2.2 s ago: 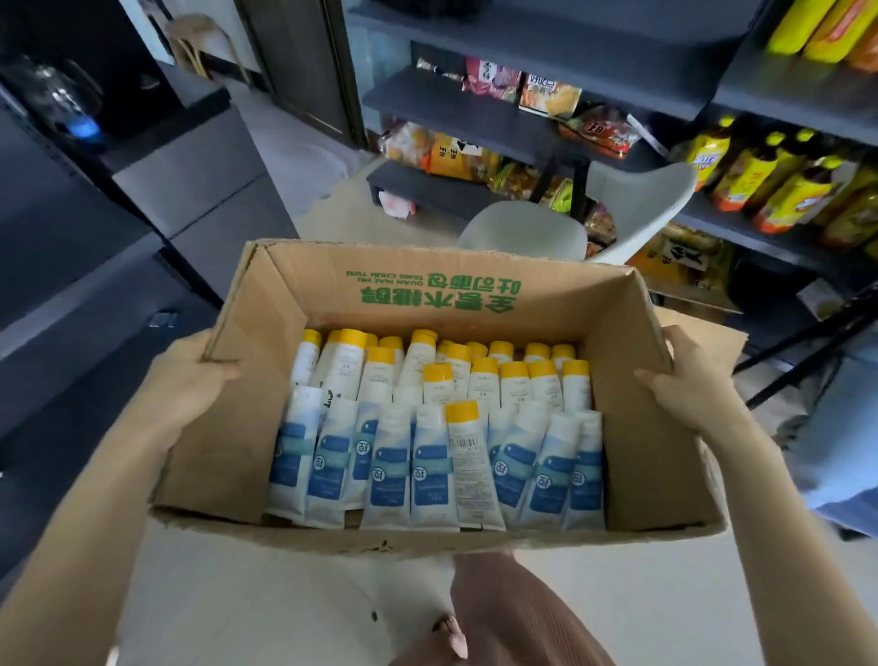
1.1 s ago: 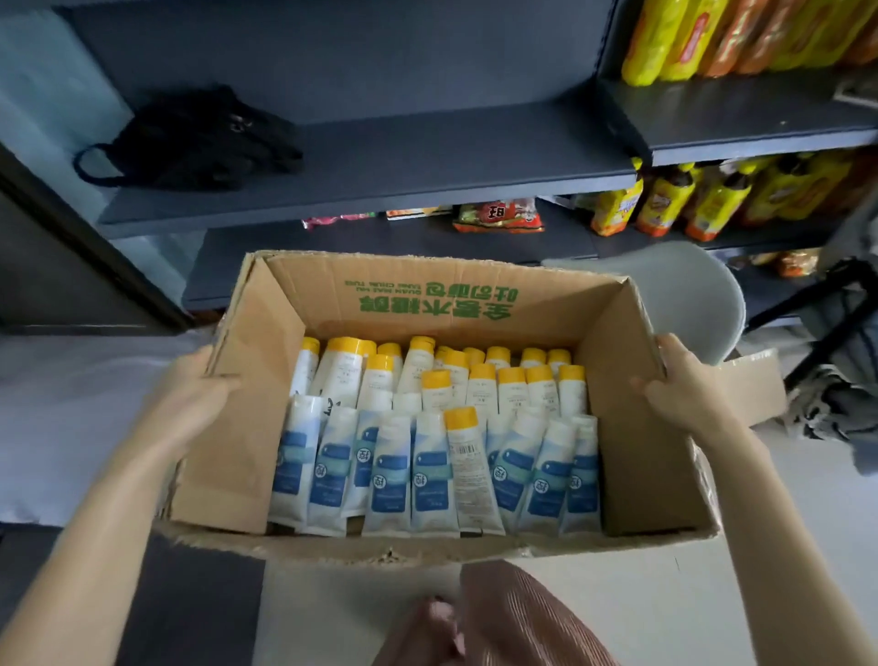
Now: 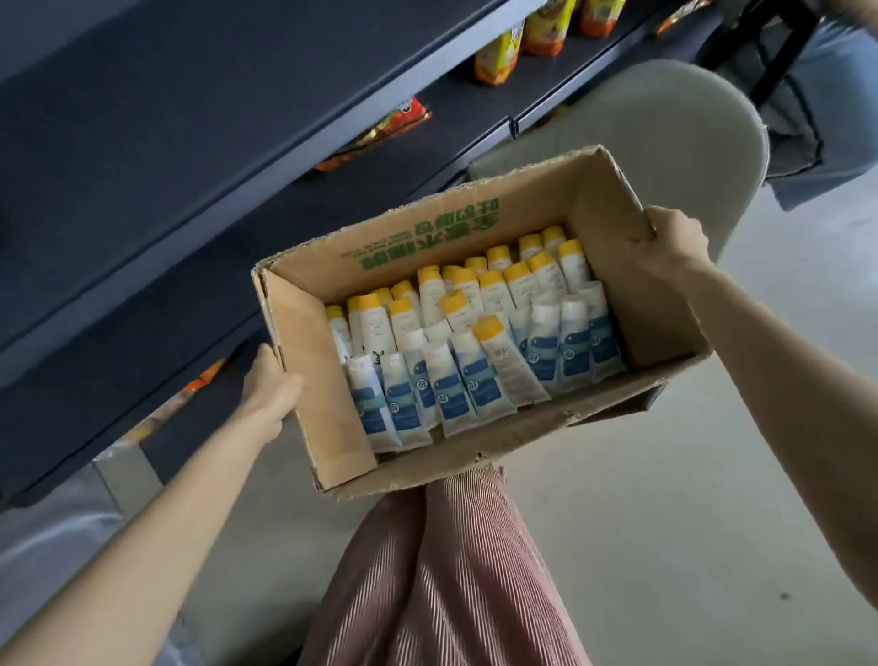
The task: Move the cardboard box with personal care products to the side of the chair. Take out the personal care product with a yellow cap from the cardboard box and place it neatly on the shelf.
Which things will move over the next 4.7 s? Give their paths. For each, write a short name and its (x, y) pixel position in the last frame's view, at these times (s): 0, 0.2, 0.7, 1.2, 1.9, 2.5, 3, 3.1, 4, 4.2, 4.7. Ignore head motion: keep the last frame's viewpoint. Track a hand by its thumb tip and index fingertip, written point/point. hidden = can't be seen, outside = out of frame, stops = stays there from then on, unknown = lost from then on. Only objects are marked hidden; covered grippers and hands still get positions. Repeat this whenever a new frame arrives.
open cardboard box with green print: (473, 327) (500, 314) (518, 287) (514, 299) (520, 294) (517, 294) (526, 294) stops
white tube with yellow cap: (509, 361) (509, 361) (509, 361) (509, 361) (509, 361) (535, 306) (526, 306) (525, 303) (492, 271) (463, 240) (444, 229)
white tube with yellow cap: (461, 319) (461, 319) (461, 319) (461, 319) (461, 319) (461, 319) (461, 319) (461, 319) (461, 319) (461, 319) (491, 244)
left hand: (296, 380)/(277, 352) (341, 368)/(312, 344) (385, 329)/(358, 309) (390, 323)/(373, 306) (409, 306)/(386, 293) (408, 285)/(389, 252) (432, 280)/(421, 244) (436, 286)/(428, 251) (473, 315)/(461, 292) (457, 280)/(437, 265) (445, 252)/(435, 250)
right hand: (636, 240)/(634, 234) (648, 228)/(647, 224) (661, 219)/(655, 219) (650, 245)/(649, 240) (589, 292)/(597, 256) (538, 336)/(543, 326) (523, 343)/(531, 329) (527, 345)/(530, 329) (522, 243)/(508, 271) (520, 271)/(521, 272) (494, 289)/(500, 271)

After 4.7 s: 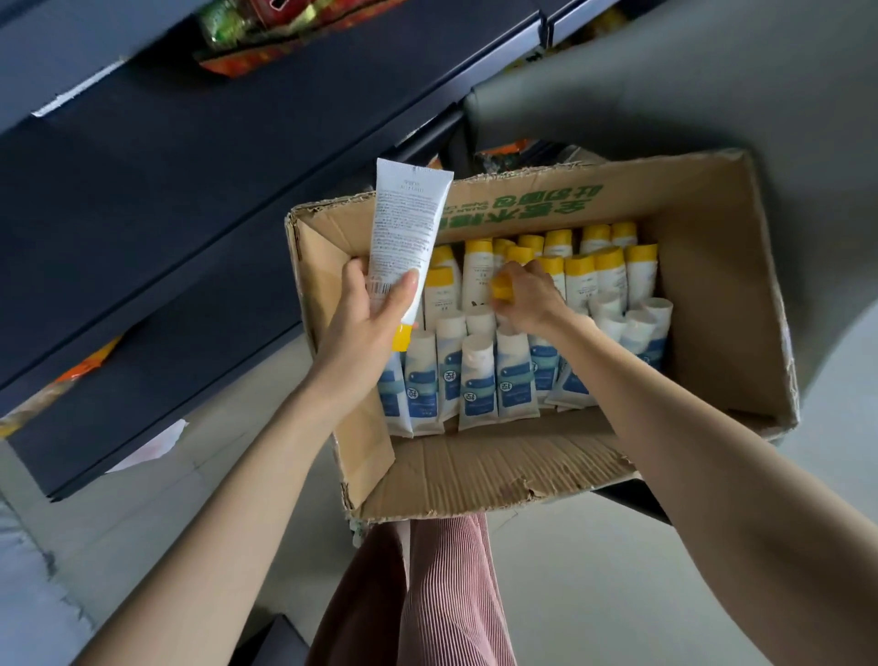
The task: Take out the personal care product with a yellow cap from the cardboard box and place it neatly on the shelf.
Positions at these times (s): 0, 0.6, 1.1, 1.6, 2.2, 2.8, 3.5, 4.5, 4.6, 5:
white tube with yellow cap: (403, 254) (364, 232) (225, 231) hidden hidden hidden hidden hidden hidden hidden
white tube with yellow cap: (505, 298) (534, 337) (547, 273) hidden hidden hidden hidden hidden hidden hidden
left hand: (412, 270)/(395, 257) (418, 264)/(366, 227) (273, 236)/(302, 240) unknown
right hand: (489, 301)/(501, 270) (530, 321)/(553, 314) (607, 284)/(532, 291) unknown

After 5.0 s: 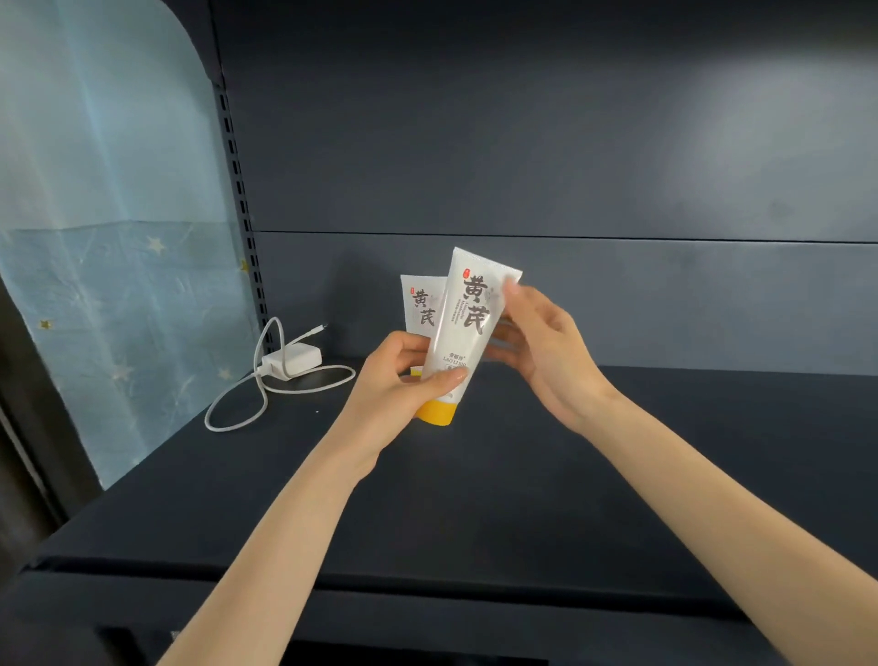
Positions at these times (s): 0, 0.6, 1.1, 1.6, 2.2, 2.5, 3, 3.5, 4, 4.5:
white tube with yellow cap: (461, 338) (494, 359) (480, 331) (473, 332) (474, 337) (474, 337) hidden hidden hidden hidden
left hand: (461, 370)/(441, 346) (438, 417)/(416, 363) (375, 445)/(355, 388) (361, 425)/(345, 374) (390, 458)/(360, 392) (572, 573)/(509, 449) outside outside outside outside
right hand: (503, 286)/(473, 299) (501, 335)/(499, 319) (484, 315)/(491, 300) (478, 320)/(487, 314) (790, 547)/(832, 476) outside unknown

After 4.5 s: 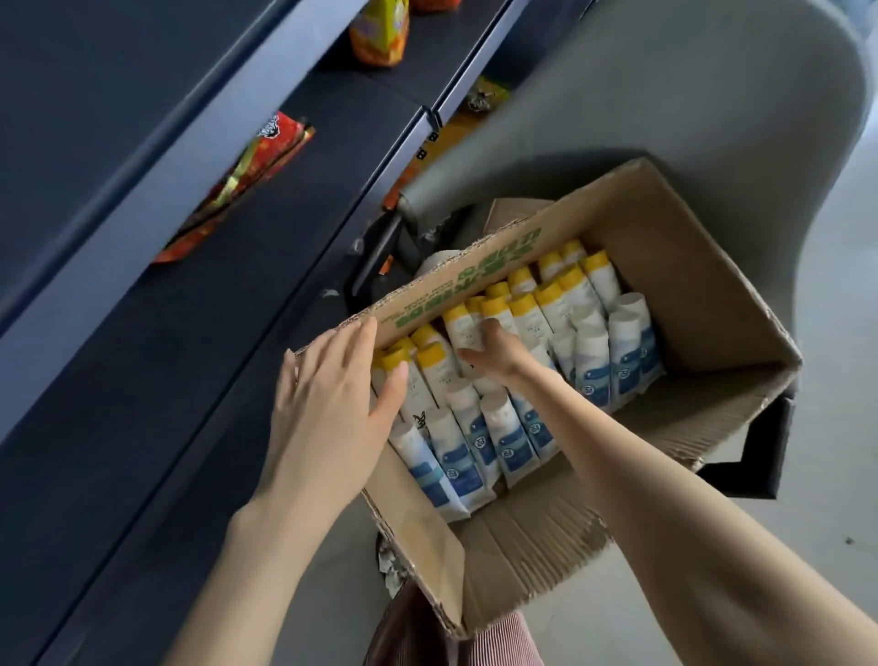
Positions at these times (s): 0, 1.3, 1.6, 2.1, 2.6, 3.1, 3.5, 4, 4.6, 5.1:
white tube with yellow cap: (501, 327) (534, 346) (492, 319) (404, 348) (358, 334) (371, 341) (375, 342) (360, 334) (151, 395) hidden
white tube with yellow cap: (532, 327) (532, 327) (532, 327) (532, 327) (521, 328) (505, 351) (513, 320) (536, 308) (520, 297) hidden
left hand: (400, 364)/(370, 312) (454, 378)/(455, 367) (483, 360)/(481, 393) (423, 343)/(407, 324) (366, 322)/(361, 312) (382, 330)/(377, 316) (384, 329)/(375, 318) (372, 314)/(366, 300) (112, 328)/(177, 300) unknown
right hand: (458, 349)/(485, 320) (533, 347)/(558, 317) (552, 318)/(534, 323) (463, 374)/(432, 392) (508, 327)/(512, 294) (503, 358)/(503, 322) (498, 314)/(518, 284) (562, 316)/(580, 297) (718, 484)/(521, 330) unknown

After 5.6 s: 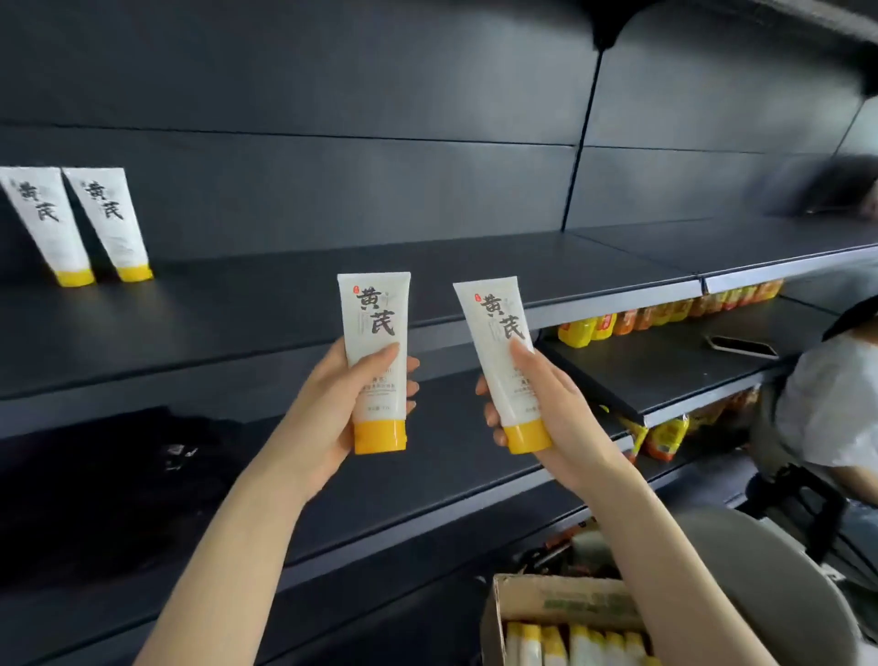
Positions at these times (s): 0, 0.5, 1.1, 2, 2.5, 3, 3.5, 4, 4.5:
white tube with yellow cap: (377, 363) (57, 326) outside outside outside outside (146, 195) (193, 206) (235, 217)
white tube with yellow cap: (508, 365) (263, 270) (3, 198) (78, 178) (72, 175) (47, 150) stops
left hand: (397, 347)/(398, 325) (69, 288)/(81, 278) outside outside outside (6, 228)/outside (122, 202)/(133, 197) (130, 225)/(151, 216) (59, 277)/(48, 246)
right hand: (510, 341)/(477, 346) (342, 268)/(330, 271) (168, 228)/(172, 233) (171, 233)/(184, 214) (175, 234)/(188, 214) (185, 201)/(231, 189) (153, 153)/(133, 171) (186, 177)/(181, 175) (225, 195)/(229, 191)

